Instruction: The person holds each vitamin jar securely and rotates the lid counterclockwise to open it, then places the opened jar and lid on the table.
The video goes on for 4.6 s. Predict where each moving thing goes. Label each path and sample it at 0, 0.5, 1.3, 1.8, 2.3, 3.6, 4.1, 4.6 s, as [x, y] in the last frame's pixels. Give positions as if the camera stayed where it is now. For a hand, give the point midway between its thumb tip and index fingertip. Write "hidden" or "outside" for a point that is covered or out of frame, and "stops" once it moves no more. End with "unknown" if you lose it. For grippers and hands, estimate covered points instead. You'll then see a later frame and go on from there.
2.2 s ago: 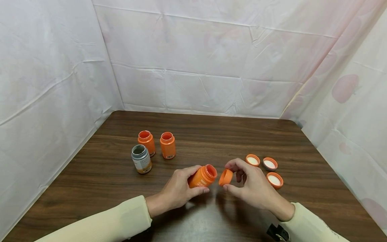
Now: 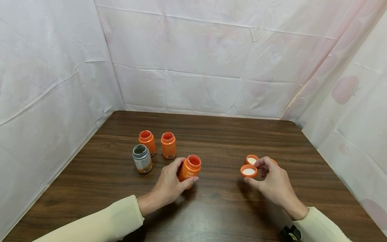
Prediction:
orange vitamin jar: [189, 169] [188, 168] [188, 169] [187, 169] [182, 167] [168, 160] stops
orange jar lid: [249, 171] [254, 173] [256, 177] stops
left hand: [193, 172] [191, 171] [191, 172] [190, 172] [184, 168] [169, 159] stops
right hand: [250, 175] [255, 176] [256, 178] [255, 181] [254, 182] [246, 177] stops

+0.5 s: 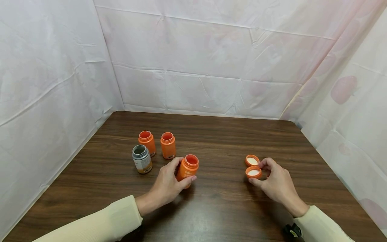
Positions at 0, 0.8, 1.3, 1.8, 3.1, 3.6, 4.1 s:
orange vitamin jar: [187, 168] [187, 169] [187, 169] [181, 167] [168, 160] stops
left hand: [191, 171] [190, 172] [189, 172] [183, 168] [168, 159] stops
right hand: [254, 176] [255, 178] [255, 181] [254, 181] [245, 177] stops

